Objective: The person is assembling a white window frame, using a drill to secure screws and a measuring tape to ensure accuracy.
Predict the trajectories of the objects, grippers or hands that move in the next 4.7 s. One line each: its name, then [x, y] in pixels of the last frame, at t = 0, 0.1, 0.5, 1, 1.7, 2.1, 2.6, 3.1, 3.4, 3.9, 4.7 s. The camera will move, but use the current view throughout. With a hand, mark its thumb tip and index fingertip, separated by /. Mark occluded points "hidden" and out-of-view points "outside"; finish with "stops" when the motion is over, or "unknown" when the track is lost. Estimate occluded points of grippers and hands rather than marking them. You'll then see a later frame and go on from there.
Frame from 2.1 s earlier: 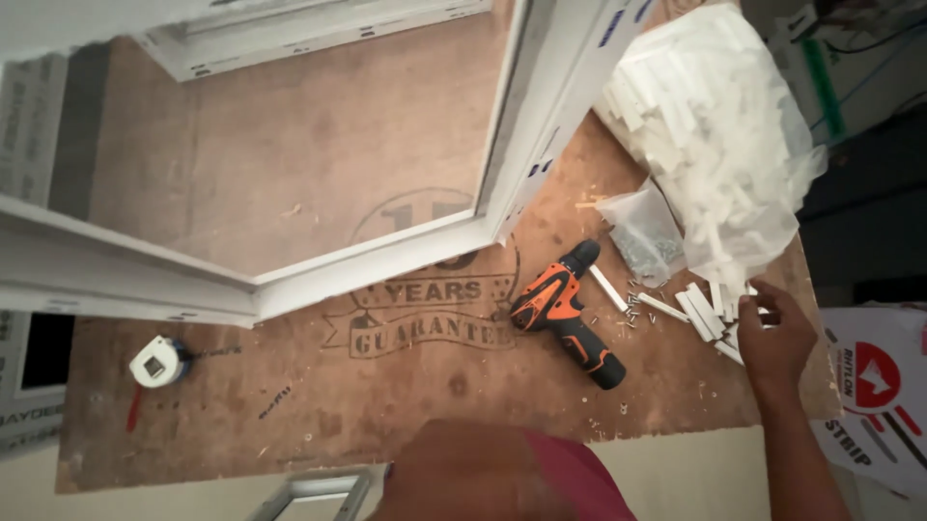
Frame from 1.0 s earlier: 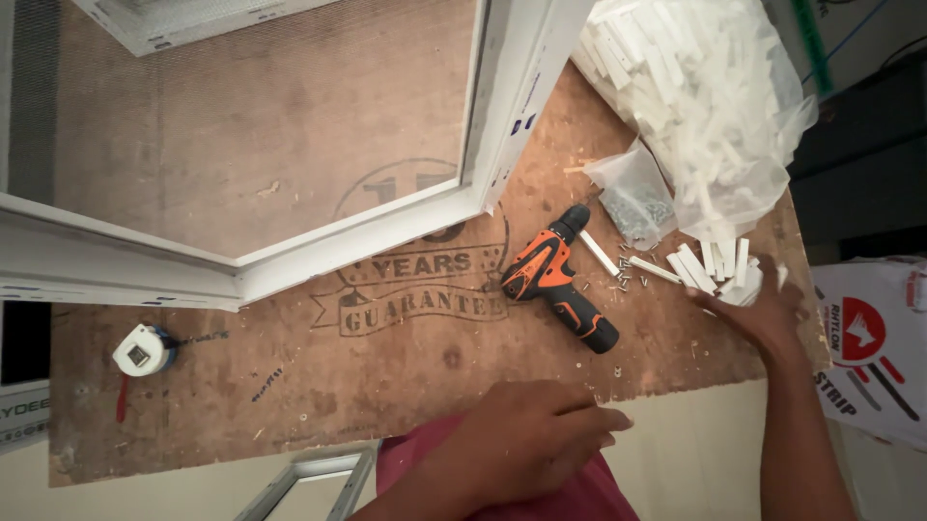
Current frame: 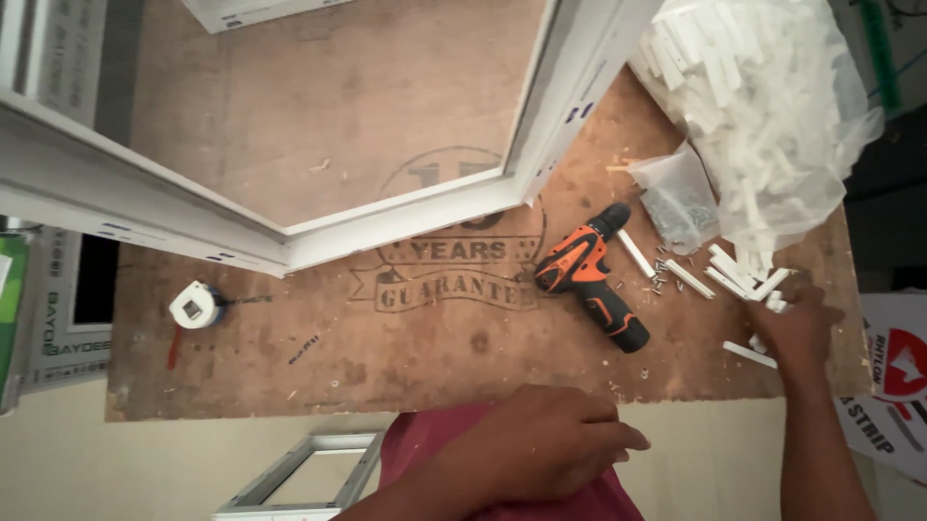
bunch of white plastic strips: [772, 304] [779, 305] [627, 317] [516, 315] [505, 324] stops
bunch of white plastic strips: [736, 274] [736, 274] [736, 274] [736, 274] [719, 278] [705, 285] [699, 315] [511, 309] [499, 298] stops
short white plastic strip: hidden hidden hidden hidden hidden hidden hidden [588, 314] [596, 333] [596, 338] [602, 344]
short white plastic strip: hidden hidden hidden hidden hidden hidden hidden [502, 331] [448, 347] stops
left hand: [615, 460]/[633, 450] [610, 461]/[630, 448] [493, 335]/[515, 315] [226, 309]/[195, 321] [227, 254]/[154, 225] [193, 239]/[154, 220] [185, 246]/[88, 211] [194, 266]/[100, 227] [190, 272]/[95, 233] [187, 277]/[88, 237] [243, 307]/[217, 295]
right hand: [750, 304]/[799, 289] [756, 304]/[796, 294] [611, 329]/[639, 293] [528, 336]/[539, 294] [694, 292]/[737, 264] [696, 305]/[733, 287] [695, 329]/[711, 316] [545, 350]/[556, 323] [572, 368]/[571, 342] [569, 380]/[567, 362] [579, 379]/[565, 362]

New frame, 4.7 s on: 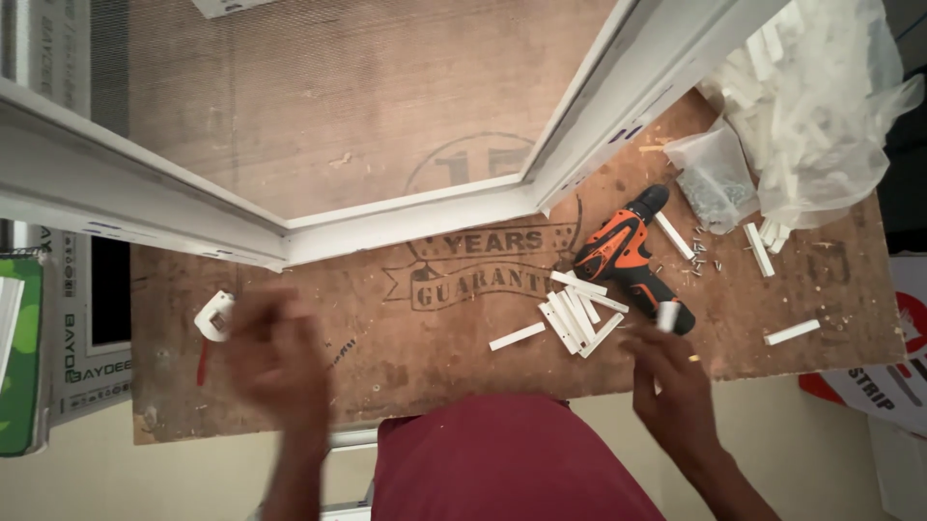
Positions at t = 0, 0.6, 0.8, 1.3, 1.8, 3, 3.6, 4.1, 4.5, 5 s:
short white plastic strip: [665, 324] [555, 339] [535, 328] [518, 254] [504, 209] [508, 198] stops
short white plastic strip: hidden hidden hidden hidden hidden hidden [565, 279] [558, 276] [535, 285] [500, 242]
left hand: [300, 306]/[276, 296] [547, 346]/[548, 319] [531, 327]/[525, 304] [504, 295]/[508, 268] [485, 226]/[489, 211] [488, 221]/[491, 207] [485, 222]/[489, 189] [486, 233]/[483, 186] [512, 308]/[509, 260] [474, 273]/[474, 260]
right hand: [640, 360]/[627, 344] [569, 379]/[553, 379] [546, 353]/[553, 334] [516, 275]/[527, 261] [504, 239]/[520, 201] [509, 248]/[537, 187] [586, 291]/[592, 265] [549, 281]/[556, 267] [537, 284]/[548, 269] [521, 230]/[525, 227]

